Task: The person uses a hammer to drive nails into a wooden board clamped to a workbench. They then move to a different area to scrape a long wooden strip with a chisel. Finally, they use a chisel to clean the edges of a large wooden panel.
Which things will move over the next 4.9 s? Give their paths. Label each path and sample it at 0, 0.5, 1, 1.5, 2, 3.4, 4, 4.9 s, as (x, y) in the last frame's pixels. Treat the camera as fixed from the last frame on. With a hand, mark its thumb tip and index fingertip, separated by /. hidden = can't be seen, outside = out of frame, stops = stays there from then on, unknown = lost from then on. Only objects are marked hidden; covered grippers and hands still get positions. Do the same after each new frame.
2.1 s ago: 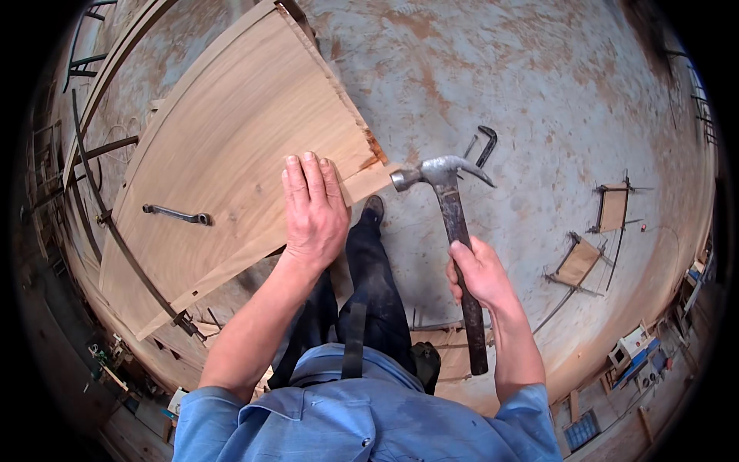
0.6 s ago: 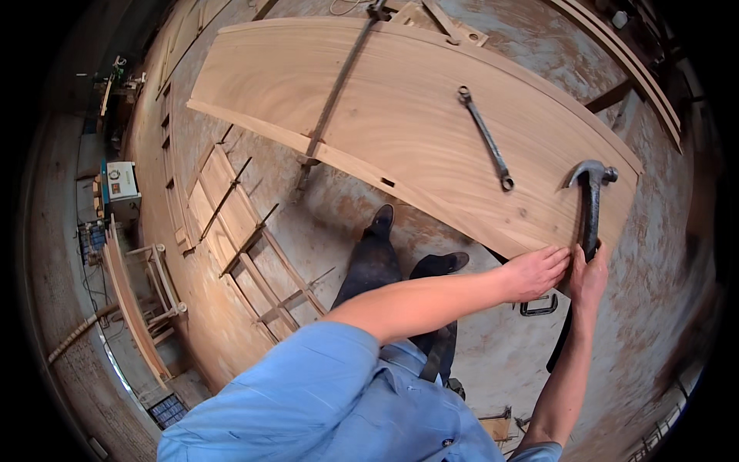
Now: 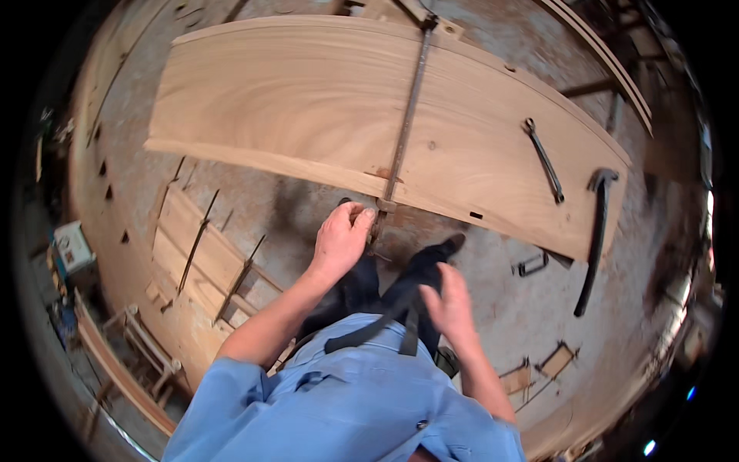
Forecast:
long metal bar clamp: (413, 98) (408, 111) (413, 108) (413, 106) (409, 105) (417, 84) (424, 63) (429, 32)
left hand: (370, 211)/(364, 207) (390, 206)/(392, 212) (382, 204)/(389, 213) (386, 204)/(393, 215) (387, 207)/(392, 219) (379, 209)/(382, 227) (282, 176)/(294, 189) (200, 142)/(210, 138)
right hand: (431, 288)/(448, 264) (397, 258)/(390, 250) (378, 264)/(382, 259) (382, 268)/(379, 260) (391, 258)/(406, 258) (366, 246)/(357, 255) (436, 289)/(427, 294) (428, 234)/(423, 247)

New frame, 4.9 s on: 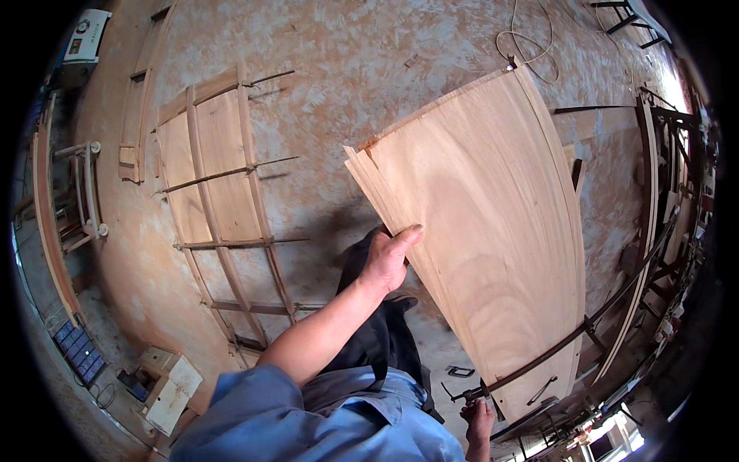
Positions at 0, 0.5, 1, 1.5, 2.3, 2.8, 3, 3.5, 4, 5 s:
claw hammer with dark handle: (524, 417) (524, 417) (524, 417) (524, 417) (524, 417) (524, 417) (524, 417) (524, 411) (512, 438) (498, 410)
metal ring wrench: (542, 390) (542, 390) (542, 390) (542, 390) (542, 390) (542, 390) (539, 391) (559, 382) (578, 251) hidden
large curved wooden panel: (508, 260) (508, 260) (508, 260) (508, 260) (508, 260) (508, 260) (508, 260) (508, 260) (488, 295) (496, 266)
long metal bar clamp: (583, 328) (582, 327) (572, 334) (564, 342) (571, 352) stops
left hand: (416, 229)/(414, 212) (416, 240)/(417, 224) (406, 235)/(402, 214) (371, 194)/(370, 189) (512, 384)/(526, 381) (533, 374)/(538, 373) (533, 377)/(535, 375) (551, 367)/(553, 363) (571, 241)/(567, 230) (564, 227)/(557, 220)
right hand: (481, 399)/(474, 402) (478, 399)/(469, 400) (475, 396)/(467, 398) (456, 397)/(446, 395) (457, 427)/(458, 423) (480, 433)/(487, 436) (486, 424)/(494, 427) (502, 415)/(498, 416) (508, 428)/(503, 426) (503, 407)/(504, 398)

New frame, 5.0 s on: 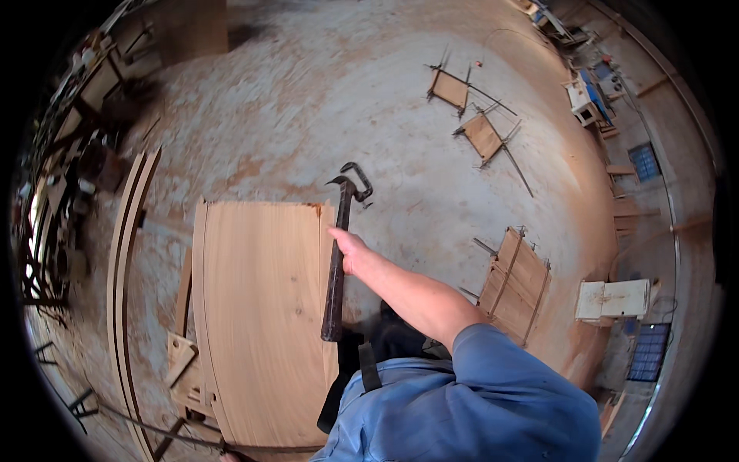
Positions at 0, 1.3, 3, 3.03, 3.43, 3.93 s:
claw hammer with dark handle: (338, 254) (474, 226) (465, 175) (462, 175) (442, 186) (438, 183)
metal ring wrench: hidden hidden (384, 64) (382, 67) (366, 86) (359, 94)
large curved wooden panel: (268, 352) (400, 244) (412, 111) (410, 112) (401, 138) (396, 143)
left hand: (223, 442)/(224, 437) (248, 303)/(241, 304) (385, 68)/(381, 67) (382, 70)/(379, 69) (368, 93)/(367, 92) (361, 98)/(361, 98)
right hand: (328, 225)/(319, 233) (474, 209)/(461, 214) (479, 185)/(470, 188) (476, 185)/(467, 188) (455, 194)/(447, 197) (451, 191)/(444, 193)

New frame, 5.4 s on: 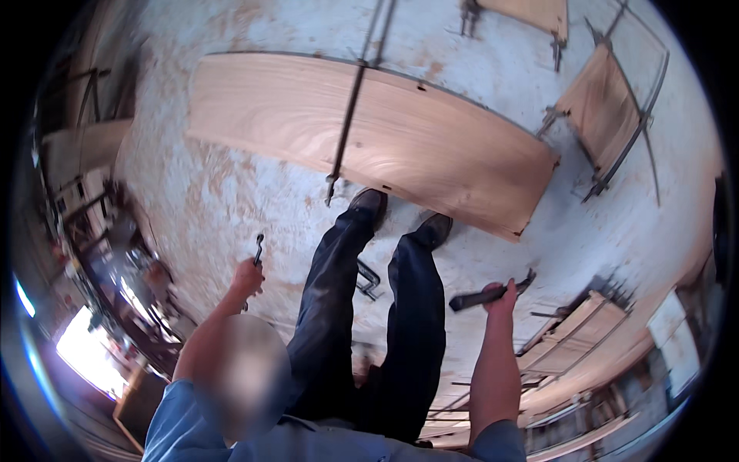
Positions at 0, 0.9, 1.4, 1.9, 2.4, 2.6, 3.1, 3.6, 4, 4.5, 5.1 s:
claw hammer with dark handle: (491, 296) hidden hidden (112, 233) (112, 268) (108, 262) (91, 283) (88, 286) (87, 276) stops
metal ring wrench: (255, 263) (226, 344) (252, 366) (213, 367) (181, 360) (184, 357) (179, 349) (160, 331) (123, 321) (102, 298) (94, 283)
left hand: (259, 266)/(260, 270) (228, 352)/(236, 349) (257, 369)/(260, 371) (212, 370)/(216, 368) (181, 364)/(184, 361) (184, 360)/(187, 358) (178, 349)/(179, 349) (159, 334)/(163, 334) (122, 324)/(124, 323) (101, 298)/(103, 296) (94, 288)/(95, 284)
right hand: (515, 278)/(502, 285) (344, 334)/(362, 348) (158, 258)/(161, 258) (131, 213)/(127, 208) (125, 257)/(122, 252) (128, 250)/(125, 248) (94, 284)/(93, 278) (92, 286)/(91, 282) (89, 274)/(89, 270) (84, 268)/(81, 264) (93, 278)/(95, 275)

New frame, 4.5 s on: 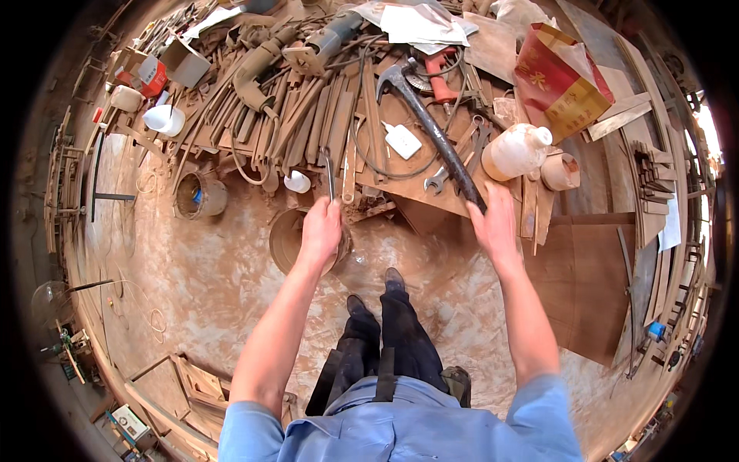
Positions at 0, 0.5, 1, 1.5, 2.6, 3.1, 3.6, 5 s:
metal ring wrench: (331, 187) (405, 223) (398, 180) hidden hidden hidden hidden hidden
long curved wooden strip with mortise: (216, 449) (216, 449) (216, 449) (216, 449) (216, 449) (179, 416) (174, 444) (113, 253)
left hand: (337, 201)/(339, 210) (399, 249)/(402, 237) (336, 341)/(327, 319) (366, 421)/(371, 419) (232, 443)/(235, 444) (218, 440)/(227, 439) (194, 450)/(199, 449) (128, 308)/(131, 308)
right hand: (472, 208)/(487, 190) (435, 305)/(433, 299) (398, 161)/(405, 173) (374, 259)/(381, 262) (210, 318)/(216, 319) (230, 351)/(235, 355) (203, 348)/(209, 351) (163, 127)/(173, 127)

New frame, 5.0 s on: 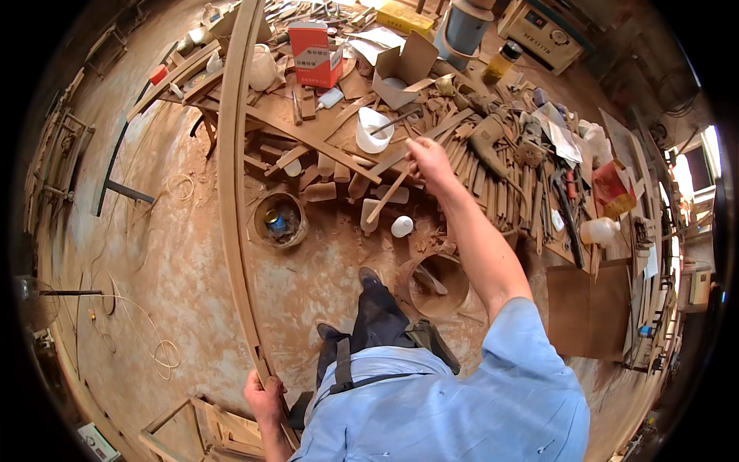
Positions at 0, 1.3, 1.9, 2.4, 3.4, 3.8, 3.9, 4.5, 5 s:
long curved wooden strip with mortise: (240, 289) (277, 265) (273, 313) (272, 354) (273, 363) (274, 359) (274, 360) (269, 382) (287, 429)
thin dark glue applicator stick: (394, 121) (393, 122) (321, 143) (260, 322) (244, 367) (248, 377) (254, 381) (259, 398) (234, 358)
left hand: (273, 375)/(271, 374) (299, 324)/(298, 324) (297, 355)/(309, 353) (302, 386)/(316, 384) (302, 391)/(310, 391) (305, 390)/(304, 392) (301, 391)/(307, 391) (302, 409)/(312, 403) (330, 448)/(317, 441)
right hand: (406, 142)/(405, 147) (416, 106)/(412, 116) (346, 88)/(333, 110) (241, 306)/(255, 308) (246, 372)/(250, 362) (253, 383)/(256, 372) (258, 382)/(258, 372) (263, 395)/(261, 390) (217, 347)/(228, 353)

